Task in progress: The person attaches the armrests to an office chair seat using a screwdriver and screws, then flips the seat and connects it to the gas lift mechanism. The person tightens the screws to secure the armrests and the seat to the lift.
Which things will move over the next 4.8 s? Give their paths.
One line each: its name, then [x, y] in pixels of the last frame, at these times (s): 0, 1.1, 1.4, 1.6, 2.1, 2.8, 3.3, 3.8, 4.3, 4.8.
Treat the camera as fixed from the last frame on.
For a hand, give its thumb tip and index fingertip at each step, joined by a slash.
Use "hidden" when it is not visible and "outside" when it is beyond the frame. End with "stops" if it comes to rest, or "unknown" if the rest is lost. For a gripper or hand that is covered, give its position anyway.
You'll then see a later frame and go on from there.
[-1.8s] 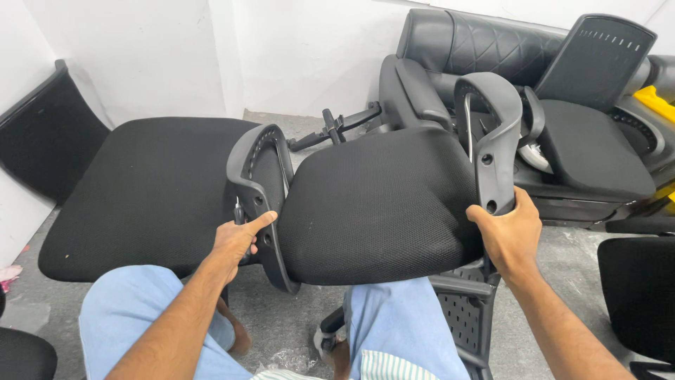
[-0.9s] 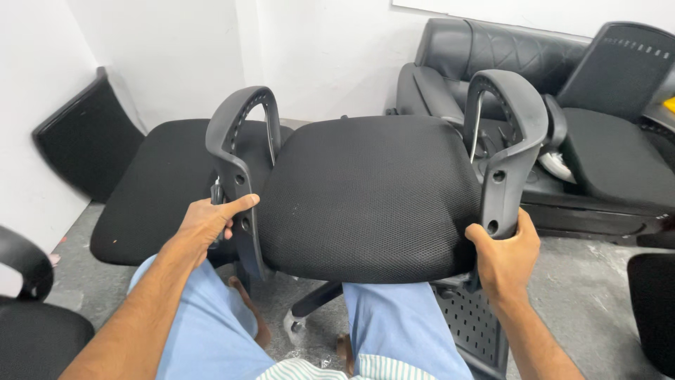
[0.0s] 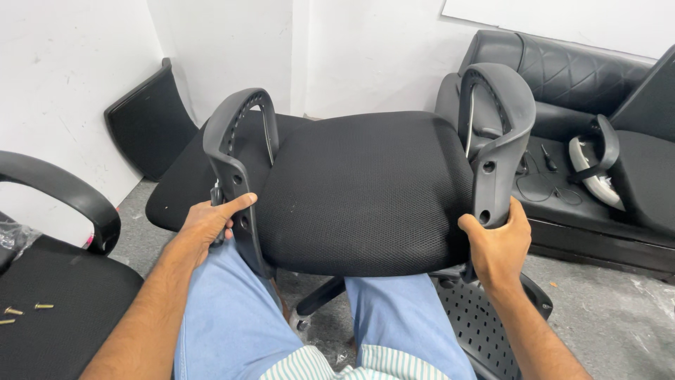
black office chair seat with armrests and base: [365, 193] [360, 191] [364, 185] [366, 187] [355, 187] [351, 181] [341, 160] [375, 170] [358, 156] [355, 154]
black-handled screwdriver: [216, 201] [406, 183] [461, 166] [467, 160] [452, 158] [441, 146] [404, 104] [346, 62] [287, 26] [282, 13]
left hand: [252, 199]/[233, 217] [429, 201]/[427, 186] [488, 181]/[486, 172] [496, 177]/[489, 184] [485, 176]/[483, 178] [478, 165]/[475, 166] [449, 116]/[442, 119] [401, 64]/[402, 64] [338, 2]/[352, 18] outside/[347, 9]
right hand: [465, 220]/[484, 206] [466, 215]/[494, 194] [468, 210]/[498, 190] [499, 212]/[499, 188] [463, 243]/[448, 241] [465, 186]/[453, 178] [473, 129]/[446, 131] [470, 79]/[435, 94] [463, 48]/[419, 64] [443, 151]/[424, 143]

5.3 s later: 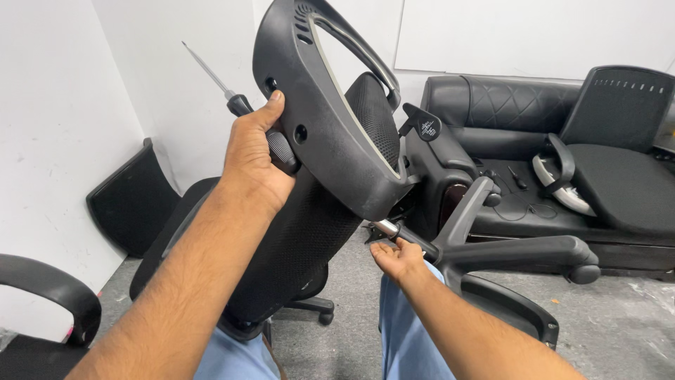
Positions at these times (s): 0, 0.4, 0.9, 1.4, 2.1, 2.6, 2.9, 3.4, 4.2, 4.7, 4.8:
black office chair seat with armrests and base: [311, 206] [313, 203] [289, 192] [237, 167] [223, 160] [221, 161] [223, 162] [201, 164] [218, 148] [235, 163] [239, 168]
black-handled screwdriver: [239, 107] [241, 104] [180, 91] [84, 86] [127, 187] [332, 167] [324, 148] [320, 121] [334, 97] [330, 94] [328, 98]
left hand: [278, 90]/[293, 98] [281, 91]/[292, 100] [218, 73]/[236, 77] [118, 69]/[141, 74] [174, 172]/[174, 164] [348, 174]/[339, 151] [344, 153]/[339, 140] [346, 127]/[346, 123] [363, 95]/[366, 91] [362, 86]/[364, 82] [359, 90]/[361, 84]
right hand: [398, 241]/[381, 244] [400, 225]/[388, 221] [388, 199]/[385, 196] [374, 170]/[376, 169] [358, 161]/[372, 157] [355, 159]/[370, 155] [356, 159]/[372, 154] [363, 123]/[378, 115] [377, 87]/[400, 72] [369, 78]/[391, 54] [364, 80]/[385, 55]

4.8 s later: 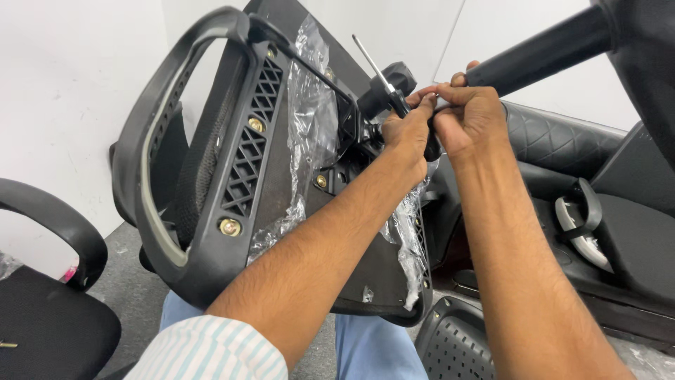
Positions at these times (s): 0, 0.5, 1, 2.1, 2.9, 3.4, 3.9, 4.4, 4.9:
black office chair seat with armrests and base: [304, 164] [296, 183] [294, 194] [277, 210] [268, 208] [263, 215] [263, 215] [263, 215] [273, 221]
black-handled screwdriver: [395, 100] [368, 113] [343, 125] [301, 187] [286, 192] [284, 197] [278, 199] [287, 201] [292, 208]
left hand: [432, 98]/[436, 93] [398, 106]/[403, 102] [372, 115]/[374, 111] [323, 191]/[325, 192] [303, 192]/[305, 195] [303, 194]/[302, 200] [296, 193]/[289, 202] [317, 221]/[299, 207] [254, 205]/[218, 219]
right hand: [443, 88]/[472, 65] [407, 99]/[428, 76] [378, 108]/[393, 85] [357, 119]/[374, 100] [341, 131]/[355, 111] [318, 153]/[328, 155] [264, 194]/[263, 203] [287, 190]/[276, 195] [279, 210]/[279, 201]

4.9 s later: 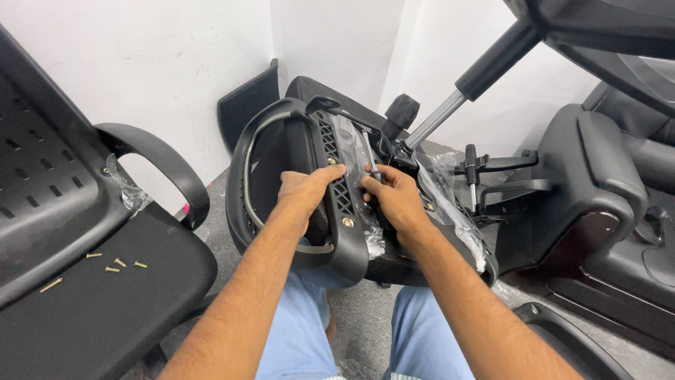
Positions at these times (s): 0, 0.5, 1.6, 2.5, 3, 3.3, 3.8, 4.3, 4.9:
black office chair seat with armrests and base: [356, 190] [364, 191] [383, 199] [409, 225] [418, 238] [418, 248] [421, 254] [422, 251] [413, 249]
black-handled screwdriver: [377, 179] [484, 262] [461, 287] [512, 304] [542, 309] [546, 319] [521, 290] [488, 274] [489, 263]
left hand: [341, 172]/[303, 181] [331, 170]/[319, 185] [357, 199]/[329, 203] [391, 244]/[352, 243] [400, 270]/[364, 267] [393, 282]/[386, 282] [401, 292]/[388, 288] [401, 294]/[386, 294] [384, 279]/[373, 289]
right hand: [364, 179]/[363, 170] [458, 239]/[466, 253] [442, 256]/[462, 262] [489, 274]/[506, 276] [512, 280]/[538, 271] [514, 288]/[547, 270] [512, 301]/[512, 260] [489, 289]/[490, 266] [502, 254]/[514, 211]

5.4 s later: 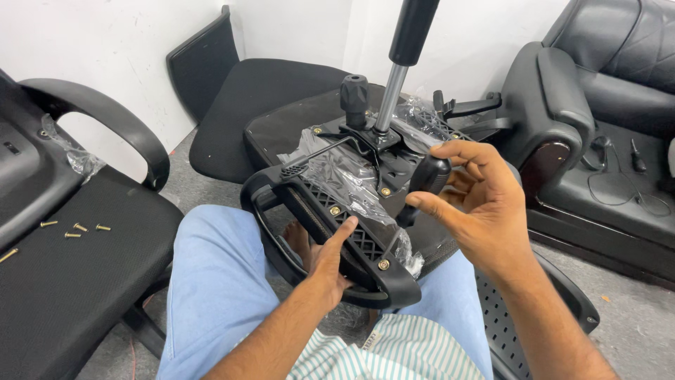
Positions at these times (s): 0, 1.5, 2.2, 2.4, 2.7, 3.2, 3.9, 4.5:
black office chair seat with armrests and base: [371, 187] [384, 190] [393, 198] [394, 198] [394, 196] [398, 195] [403, 202] [403, 201]
black-handled screwdriver: [418, 195] [432, 189] [456, 209] [457, 212] [457, 213] [460, 212] [473, 215] [486, 214]
left hand: [352, 222]/[349, 236] [373, 232]/[381, 245] [383, 242]/[381, 255] [381, 241]/[375, 253] [377, 238]/[376, 250] [377, 235]/[377, 250] [389, 247]/[383, 260] [390, 248]/[384, 259]
right hand: [413, 200]/[436, 151] [420, 180]/[449, 122] [451, 203]/[488, 152] [455, 206]/[492, 159] [456, 205]/[493, 158] [457, 201]/[497, 155] [466, 207]/[506, 155] [492, 197]/[530, 147]

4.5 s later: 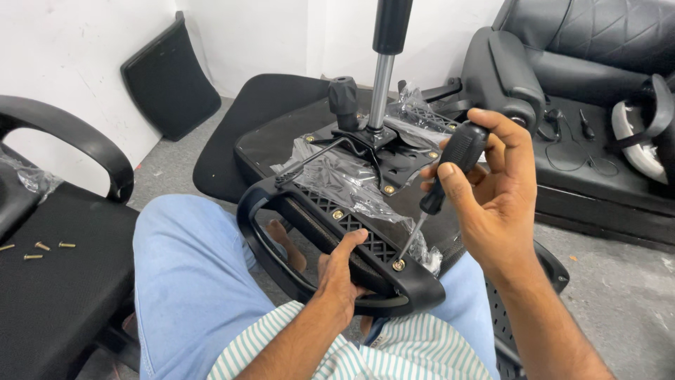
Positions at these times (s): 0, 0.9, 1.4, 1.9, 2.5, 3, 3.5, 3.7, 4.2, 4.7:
black-handled screwdriver: [441, 188] [439, 203] [427, 205] [411, 209] [413, 204] [408, 203] [400, 208] [394, 213] [404, 206] [396, 206]
right hand: [444, 170]/[472, 119] [443, 202]/[466, 144] [427, 206]/[449, 148] [411, 211]/[418, 157] [406, 200]/[429, 148] [399, 197]/[422, 142] [394, 195]/[408, 153] [390, 205]/[400, 160] [396, 190]/[414, 149] [396, 192]/[402, 147]

